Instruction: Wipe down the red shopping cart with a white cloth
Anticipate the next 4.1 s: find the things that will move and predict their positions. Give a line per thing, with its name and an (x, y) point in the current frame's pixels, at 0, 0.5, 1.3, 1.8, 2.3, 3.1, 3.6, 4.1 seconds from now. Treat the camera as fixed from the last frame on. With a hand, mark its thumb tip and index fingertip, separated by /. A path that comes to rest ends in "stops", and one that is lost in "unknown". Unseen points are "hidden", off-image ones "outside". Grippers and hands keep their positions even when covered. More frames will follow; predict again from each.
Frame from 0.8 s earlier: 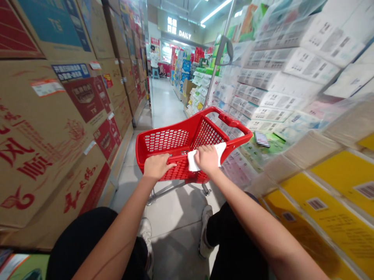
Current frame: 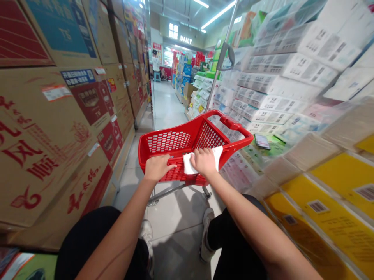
white cloth: (200, 160) (208, 158) (190, 165) (182, 167) (179, 168) (206, 160) (194, 164) (184, 169)
left hand: (175, 163)/(167, 162) (172, 166)/(166, 163) (149, 156)/(147, 148) (153, 157)/(152, 148) (154, 155)/(154, 147) (151, 156)/(151, 147) stops
right hand: (192, 154)/(196, 156) (200, 153)/(203, 155) (183, 158)/(185, 161) (178, 160)/(183, 161) (174, 161)/(178, 162) (200, 152)/(202, 156) (192, 158)/(195, 160) (179, 163)/(182, 164)

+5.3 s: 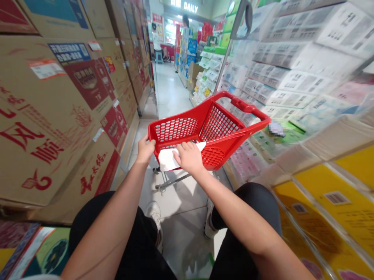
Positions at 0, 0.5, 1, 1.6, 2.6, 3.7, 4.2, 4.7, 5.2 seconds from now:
red shopping cart: (199, 137) (200, 136) (197, 138) (196, 139) (195, 141) (193, 142) (189, 143) (181, 141) (176, 141)
white cloth: (176, 157) (198, 152) (222, 143) (204, 150) (233, 145) (239, 143) (222, 149) (206, 157) (219, 148)
left hand: (156, 142)/(157, 133) (159, 141)/(159, 133) (153, 140)/(153, 132) (151, 141)/(150, 132) (147, 142)/(147, 133) (144, 137)/(141, 127) (192, 154)/(192, 147) (169, 137)/(170, 145) (168, 136)/(167, 144)
right hand: (175, 151)/(180, 150) (196, 144)/(197, 146) (218, 137)/(220, 139) (202, 145)/(206, 146) (230, 140)/(233, 141) (239, 135)/(240, 137) (219, 139)/(222, 142) (204, 150)/(212, 144) (235, 143)/(231, 142)

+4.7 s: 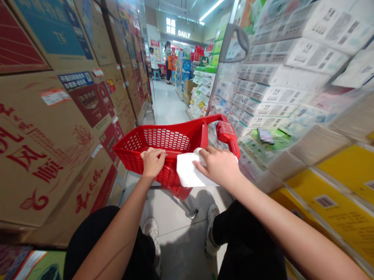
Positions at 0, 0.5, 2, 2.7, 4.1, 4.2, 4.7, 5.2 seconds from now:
red shopping cart: (174, 154) (171, 154) (176, 151) (175, 149) (185, 149) (185, 150) (177, 147) (178, 149)
white cloth: (198, 169) (208, 160) (220, 150) (215, 143) (193, 156) (205, 151) (193, 150) (195, 147)
left hand: (164, 151)/(164, 159) (162, 150)/(162, 158) (201, 157)/(205, 153) (188, 153)/(184, 158) (156, 147)/(153, 157) (154, 146)/(152, 157) (164, 144)/(158, 150) (165, 150)/(160, 151)
right hand: (195, 162)/(202, 156) (221, 155)/(219, 153) (239, 130)/(237, 125) (227, 151)/(217, 140) (188, 149)/(186, 143) (199, 142)/(196, 138) (190, 139)/(193, 139) (171, 146)/(173, 137)

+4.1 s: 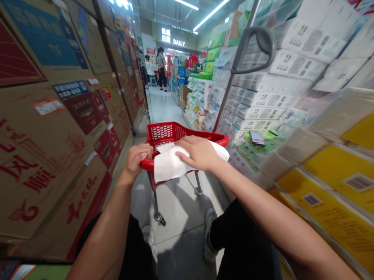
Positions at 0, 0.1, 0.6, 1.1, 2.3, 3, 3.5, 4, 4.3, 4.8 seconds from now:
red shopping cart: (176, 154) (176, 154) (168, 153) (170, 154) (164, 152) stops
white cloth: (184, 160) (196, 155) (184, 154) (186, 152) (173, 155) (177, 157) (178, 154) (185, 153) (176, 155) (177, 155)
left hand: (148, 153)/(145, 163) (146, 152)/(145, 163) (156, 149)/(150, 156) (157, 155)/(152, 156) (136, 148)/(137, 152) (152, 150)/(150, 157) (154, 149)/(153, 157) (150, 149)/(150, 156) stops
right hand: (178, 153)/(178, 148) (189, 146)/(188, 143) (181, 144)/(185, 143) (162, 152)/(164, 143) (153, 152)/(161, 144) (163, 155)/(163, 143) (165, 145)/(170, 146) (183, 144)/(182, 137) (161, 149)/(160, 142) (172, 154)/(170, 140)

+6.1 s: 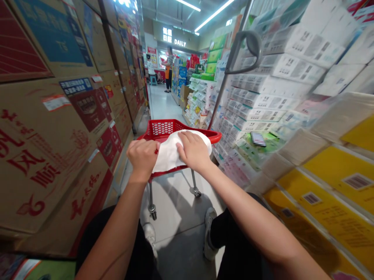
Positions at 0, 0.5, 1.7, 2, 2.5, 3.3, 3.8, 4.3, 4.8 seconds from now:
red shopping cart: (169, 149) (165, 148) (170, 149) (171, 148) (170, 149) (174, 149) (171, 147) (171, 145) (181, 146)
white cloth: (180, 150) (187, 149) (197, 151) (203, 151) (204, 151) (191, 160) (175, 165) (167, 173) (166, 177)
left hand: (157, 145)/(155, 154) (156, 146)/(155, 154) (151, 148)/(151, 153) (148, 148)/(149, 152) (145, 148)/(147, 151) (152, 148)/(154, 141) (168, 153)/(174, 152) (140, 146)/(165, 146) (146, 157)/(139, 165)
right hand: (177, 143)/(178, 135) (184, 135)/(184, 136) (204, 142)/(203, 143) (213, 143)/(207, 140) (216, 144)/(211, 143) (205, 149)/(203, 155) (186, 154)/(184, 148) (185, 157)/(191, 154) (196, 161)/(190, 160)

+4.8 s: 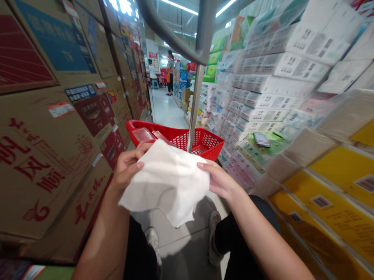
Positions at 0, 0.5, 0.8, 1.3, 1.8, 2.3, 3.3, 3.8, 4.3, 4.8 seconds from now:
red shopping cart: (178, 149) (178, 149) (178, 149) (183, 151) (180, 153) (180, 159) (178, 156) (170, 154) (168, 156) (171, 155)
white cloth: (168, 182) (182, 198) (197, 186) (203, 169) (195, 174) (208, 165) (210, 169) (191, 168) (199, 170) (200, 171)
left hand: (146, 162)/(140, 170) (153, 181)/(143, 191) (181, 185)/(168, 194) (193, 168)/(190, 170) (191, 166)/(186, 161) (161, 157)/(159, 165) (179, 159)/(170, 157) (171, 159)/(168, 156) (173, 163)/(170, 160) (175, 163)/(172, 161)
right hand: (198, 164)/(191, 164) (217, 184)/(197, 182) (223, 168)/(221, 166) (207, 143)/(212, 144) (199, 156)/(197, 164) (208, 154)/(208, 160) (209, 158)/(210, 163) (189, 161)/(192, 161) (192, 163)/(197, 162) (200, 164)/(203, 164)

